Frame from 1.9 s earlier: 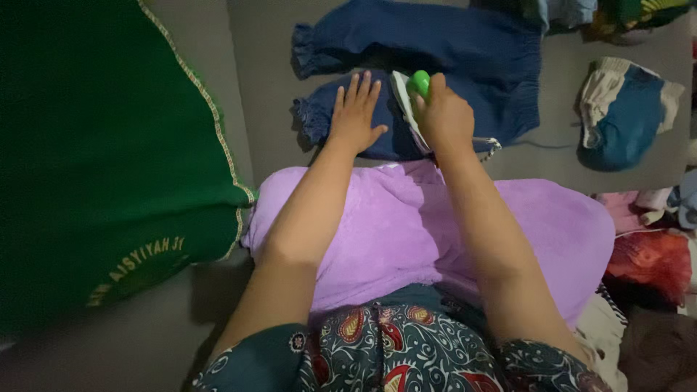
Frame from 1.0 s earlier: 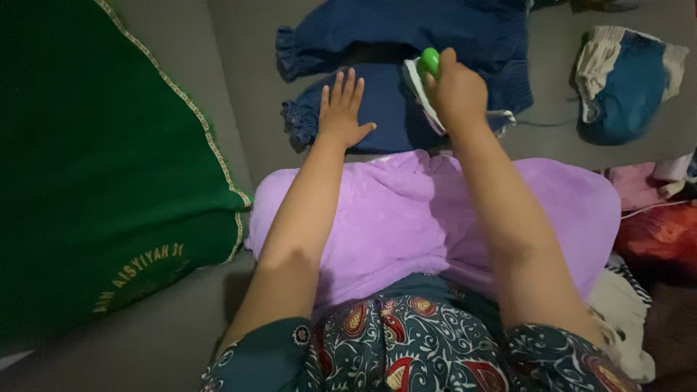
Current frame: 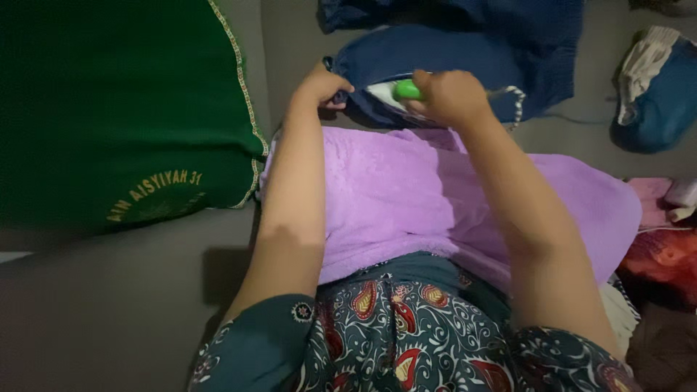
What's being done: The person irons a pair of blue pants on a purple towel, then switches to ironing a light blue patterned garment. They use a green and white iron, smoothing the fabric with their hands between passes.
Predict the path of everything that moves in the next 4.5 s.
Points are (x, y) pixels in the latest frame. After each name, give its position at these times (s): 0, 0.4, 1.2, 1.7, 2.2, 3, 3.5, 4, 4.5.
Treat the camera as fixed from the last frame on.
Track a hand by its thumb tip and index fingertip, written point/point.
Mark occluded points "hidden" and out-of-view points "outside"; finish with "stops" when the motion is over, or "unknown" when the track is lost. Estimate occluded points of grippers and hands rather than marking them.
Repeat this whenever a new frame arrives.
green and white iron: (417, 96) (421, 108) (404, 112) (422, 118) (424, 112) (486, 85) (478, 85) (468, 75) (426, 65)
left hand: (352, 90)/(338, 65) (349, 102)/(331, 57) (335, 96)/(337, 72) (337, 94)/(337, 71) (335, 101)/(331, 69) (480, 197)/(443, 172) (451, 134)/(446, 110) (386, 51)/(384, 27) (344, 49)/(341, 42)
right hand: (406, 101)/(423, 84) (411, 120)/(418, 96) (393, 128)/(405, 106) (407, 137)/(418, 113) (410, 116)/(428, 103) (478, 72)/(503, 71) (471, 76)/(497, 72) (459, 67)/(482, 60) (415, 65)/(437, 54)

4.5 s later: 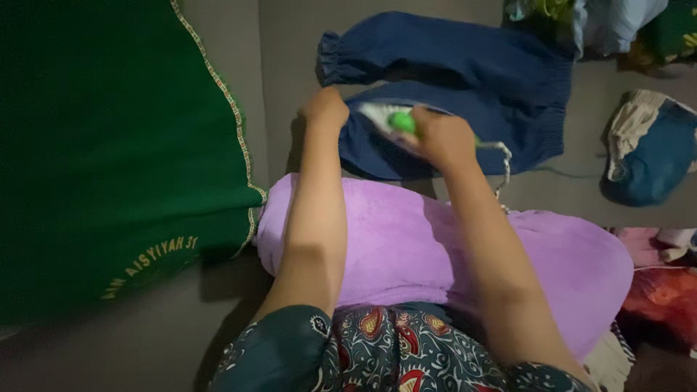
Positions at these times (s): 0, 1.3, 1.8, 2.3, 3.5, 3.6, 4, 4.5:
green and white iron: (409, 126) (492, 136) (519, 156) (517, 154) (495, 150) (497, 145) (468, 122) (462, 118)
left hand: (335, 105)/(332, 98) (423, 162)/(427, 102) (425, 163)/(428, 102) (423, 163)/(426, 104) (408, 159)/(417, 99) (405, 159)/(415, 98) (405, 160)/(417, 99) (392, 122)/(388, 85)
right hand: (399, 126)/(419, 116) (486, 125)/(510, 125) (519, 144)/(545, 149) (521, 142)/(541, 148) (492, 144)/(512, 146) (492, 138)/(513, 139) (465, 116)/(486, 112) (453, 112)/(476, 107)

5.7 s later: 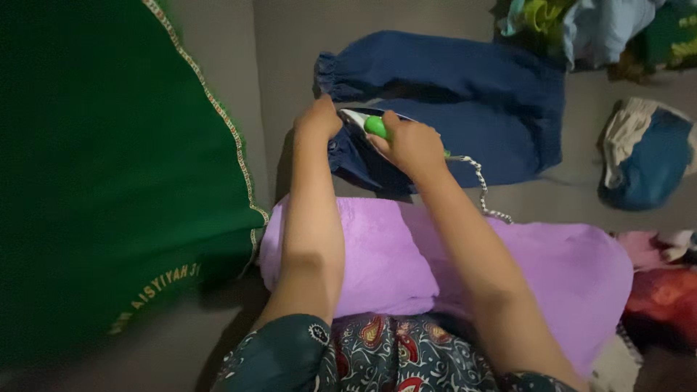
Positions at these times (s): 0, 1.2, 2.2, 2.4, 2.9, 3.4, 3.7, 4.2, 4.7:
green and white iron: (384, 134) (402, 160) (386, 158) (394, 162) (391, 155) (431, 148) (474, 159) (420, 176) (414, 186)
left hand: (333, 118)/(326, 107) (346, 155)/(315, 108) (328, 140)/(322, 117) (337, 140)/(325, 123) (334, 129)/(325, 120) (335, 126)/(325, 108) (380, 167)/(382, 140) (359, 156)/(320, 111) (337, 161)/(316, 120)
right hand: (370, 137)/(392, 125) (390, 164)/(410, 151) (373, 163)/(391, 149) (381, 169)/(397, 154) (380, 157)/(398, 144) (421, 145)/(444, 142) (468, 152)/(493, 151) (407, 180)/(427, 169) (401, 198)/(416, 178)

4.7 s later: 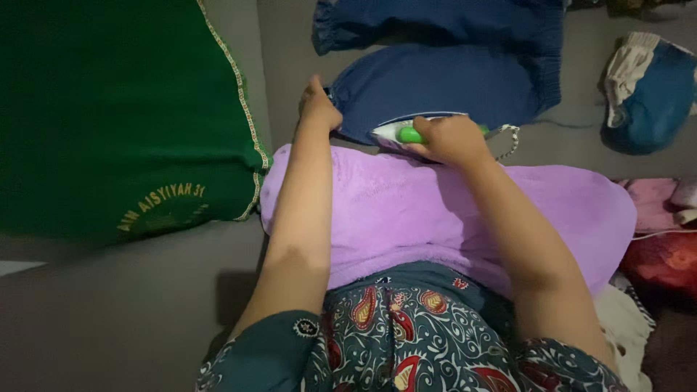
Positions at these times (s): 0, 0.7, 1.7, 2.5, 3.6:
green and white iron: (418, 135) (428, 130) (528, 110) (534, 119) outside
left hand: (338, 118)/(314, 75) (337, 115)/(321, 72) (424, 138)/(435, 92) (426, 138)/(437, 92) (469, 120)/(475, 102)
right hand: (405, 147)/(420, 127) (414, 136)/(429, 121) (527, 98)/(554, 104) (539, 107)/(565, 111) outside

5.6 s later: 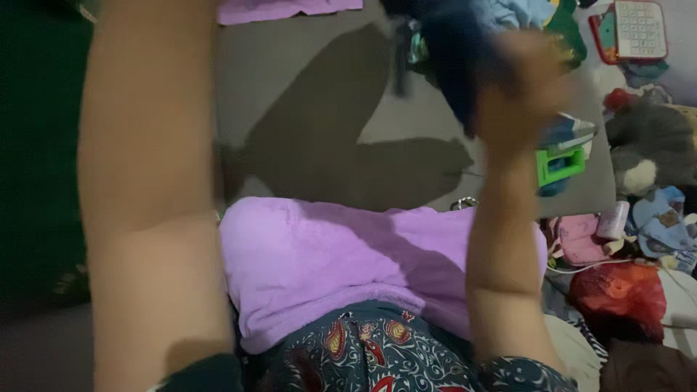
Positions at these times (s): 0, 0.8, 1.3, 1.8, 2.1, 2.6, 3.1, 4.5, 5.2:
blue pants: (452, 44) (318, 93) (318, 102) (337, 118) (331, 115) (338, 101) (340, 89) (333, 89) (333, 89)
right hand: (475, 56)/(486, 47) (435, 130)/(451, 126) (443, 148)/(460, 140) (448, 138)/(460, 132) (448, 141)/(459, 133) (451, 129)/(466, 115) (438, 107)/(445, 108) (380, 137)/(396, 101) (410, 136)/(419, 111)

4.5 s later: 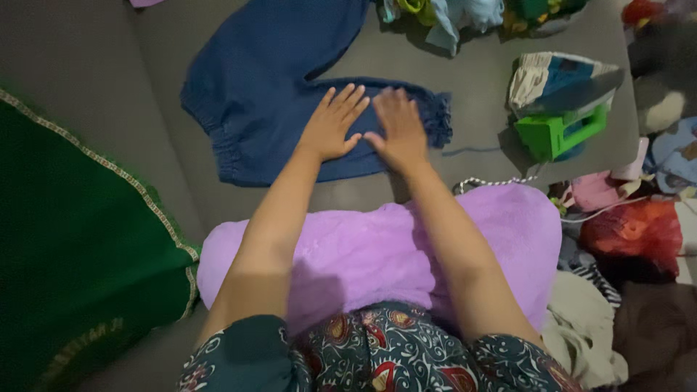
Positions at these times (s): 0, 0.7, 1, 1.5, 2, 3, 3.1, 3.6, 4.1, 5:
blue pants: (300, 93) (300, 93) (301, 100) (295, 97) (294, 97) (287, 92) (287, 92) (287, 92) (298, 85) (281, 94)
left hand: (358, 139)/(366, 98) (326, 169)/(310, 124) (380, 158)/(377, 123) (388, 165)/(384, 130) (379, 164)/(384, 155) (366, 144)/(355, 116) (366, 144)/(353, 110) (367, 150)/(354, 111) (393, 79)/(396, 76) (209, 134)/(180, 132)
right hand: (364, 137)/(376, 96) (398, 130)/(404, 103) (438, 124)/(447, 119) (412, 140)/(437, 125) (417, 127)/(433, 119) (361, 152)/(356, 136) (356, 156)/(355, 131) (362, 130)/(369, 97) (368, 126)/(375, 101) (272, 159)/(268, 122)

